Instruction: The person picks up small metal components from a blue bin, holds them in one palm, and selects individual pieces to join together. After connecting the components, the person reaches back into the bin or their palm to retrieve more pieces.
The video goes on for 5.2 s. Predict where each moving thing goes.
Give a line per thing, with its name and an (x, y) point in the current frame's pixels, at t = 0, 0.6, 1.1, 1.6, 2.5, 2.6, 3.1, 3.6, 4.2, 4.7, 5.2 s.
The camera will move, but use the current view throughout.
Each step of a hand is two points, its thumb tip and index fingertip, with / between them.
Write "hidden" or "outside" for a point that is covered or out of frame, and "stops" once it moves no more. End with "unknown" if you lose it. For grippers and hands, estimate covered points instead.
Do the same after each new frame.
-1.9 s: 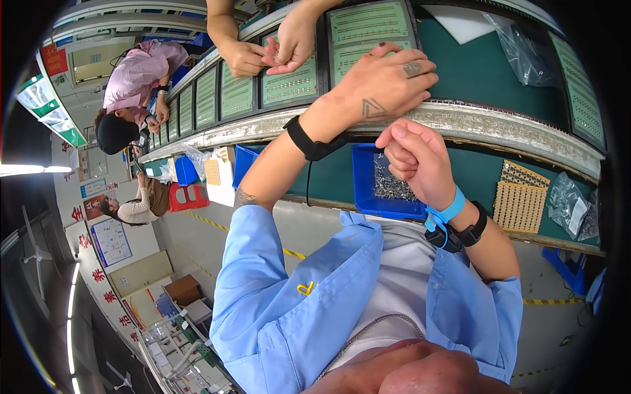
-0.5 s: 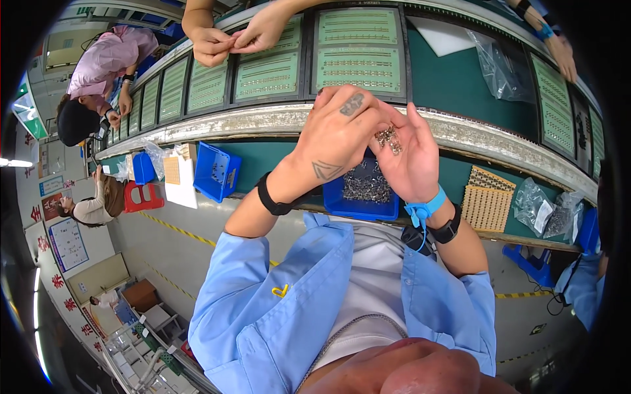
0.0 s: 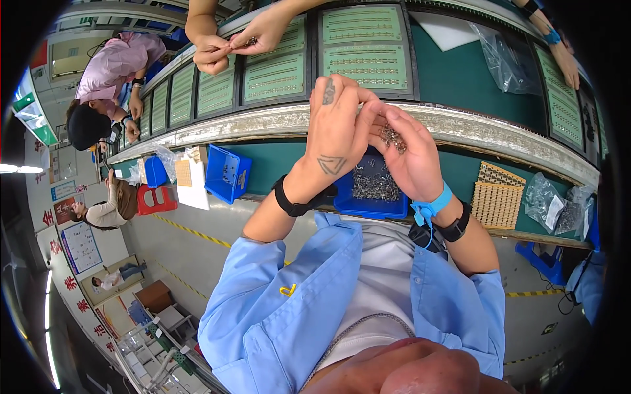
left hand: (376, 107)/(373, 104) (370, 122)/(376, 113) (376, 123)/(377, 115) (375, 62)/(371, 60) (384, 58)/(382, 55) (385, 59)/(383, 55) (369, 79)/(376, 72) (377, 134)/(384, 128) (368, 108)/(366, 103) (369, 119)/(370, 111) (342, 136)/(349, 127)
right hand: (395, 108)/(369, 101) (388, 115)/(377, 116) (397, 112)/(388, 119) (371, 119)/(357, 119) (359, 125)/(346, 127) (361, 123)/(349, 127) (407, 97)/(374, 91) (416, 96)/(368, 88) (388, 111)/(375, 110) (381, 119)/(370, 112) (359, 134)/(350, 133)

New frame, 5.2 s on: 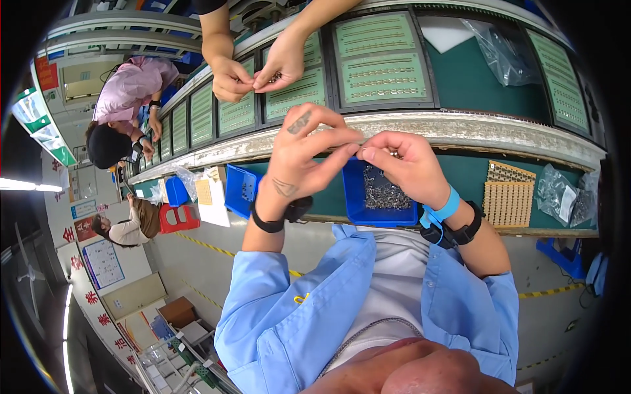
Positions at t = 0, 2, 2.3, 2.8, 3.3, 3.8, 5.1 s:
handful of small metal components: (393, 154) hidden hidden (402, 134) (402, 138) hidden hidden
left hand: (350, 149)/(355, 140) (399, 69)/(395, 65) (397, 67)/(393, 63) (381, 124)/(393, 115) (375, 118)/(378, 110) (379, 119)/(376, 110) (413, 63)/(404, 58)

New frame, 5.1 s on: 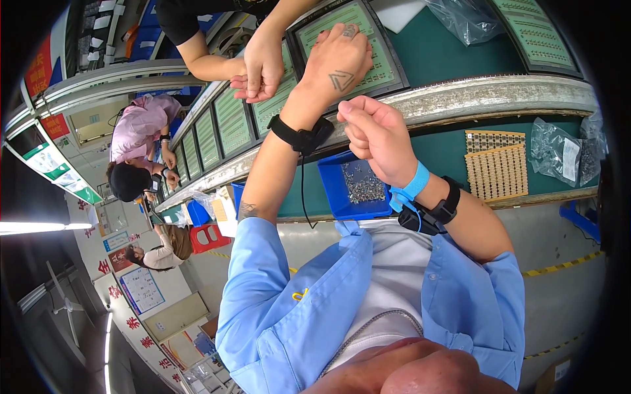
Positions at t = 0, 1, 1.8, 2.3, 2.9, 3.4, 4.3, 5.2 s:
left hand: (367, 54)/(357, 52) (345, 113)/(345, 101) (338, 114)/(337, 108) (371, 59)/(366, 56) (371, 54)/(364, 54) (374, 56)/(367, 53) (371, 124)/(373, 118) (369, 109)/(364, 107)

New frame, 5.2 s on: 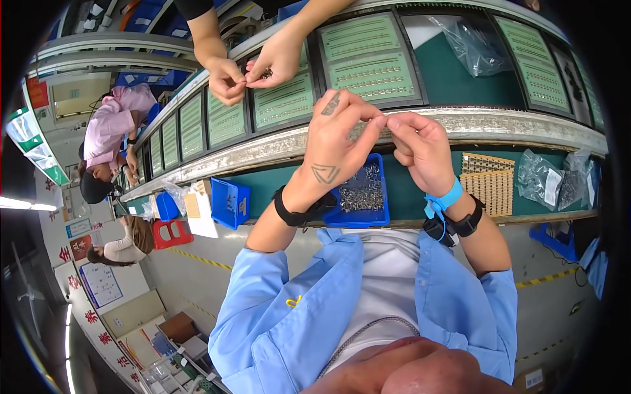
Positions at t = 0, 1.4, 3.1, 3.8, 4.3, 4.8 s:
left hand: (378, 121)/(375, 118) (377, 136)/(383, 128) (383, 55)/(381, 57) (389, 80)/(390, 74) (397, 107)/(399, 98) (397, 107)/(398, 102)
right hand: (392, 120)/(382, 117) (390, 125)/(386, 135) (395, 112)/(383, 118) (458, 90)/(403, 78) (459, 93)/(399, 81) (407, 107)/(399, 110)

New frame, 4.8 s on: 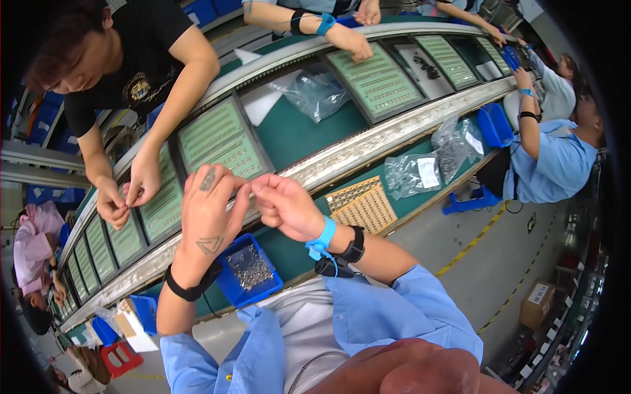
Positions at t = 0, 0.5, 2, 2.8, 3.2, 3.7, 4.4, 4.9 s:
handful of small metal components: hidden hidden hidden (274, 193) (266, 198) (267, 206) hidden hidden
left hand: (245, 189)/(243, 185) (242, 195)/(242, 188) (234, 146)/(232, 145) (227, 156)/(228, 148) (245, 192)/(253, 182) (233, 195)/(233, 187) (226, 152)/(223, 152) (228, 143)/(224, 141)
right hand: (256, 184)/(250, 189) (254, 185)/(250, 191) (245, 194)/(236, 202) (277, 159)/(243, 175) (293, 151)/(237, 171) (262, 172)/(230, 183) (250, 192)/(234, 194) (248, 194)/(233, 195)

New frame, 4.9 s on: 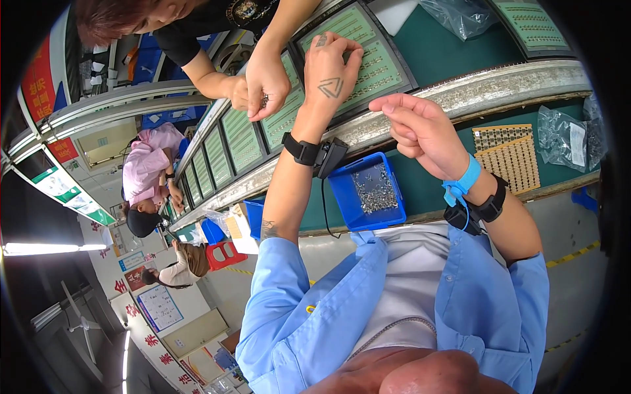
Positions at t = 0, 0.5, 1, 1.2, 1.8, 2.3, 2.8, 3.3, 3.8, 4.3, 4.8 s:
handful of small metal components: hidden hidden hidden (415, 124) (407, 116) (405, 119) (402, 123) (404, 130) (404, 129) (415, 124) (418, 119)
left hand: (361, 51)/(356, 49) (360, 56)/(357, 54) (360, 55)/(358, 52) (356, 54)/(356, 52) (391, 134)/(403, 120) (408, 140)/(420, 132) (386, 120)/(383, 107) (392, 122)/(398, 109) (391, 121)/(395, 112) (367, 124)/(354, 99) (373, 126)/(367, 111)
right hand: (386, 109)/(368, 108) (386, 110)/(370, 109) (387, 107)/(369, 107) (403, 93)/(373, 102) (445, 67)/(373, 83) (441, 68)/(372, 86) (418, 77)/(366, 94) (411, 82)/(369, 100) (406, 87)/(370, 102) (385, 116)/(371, 115) (380, 116)/(375, 112)

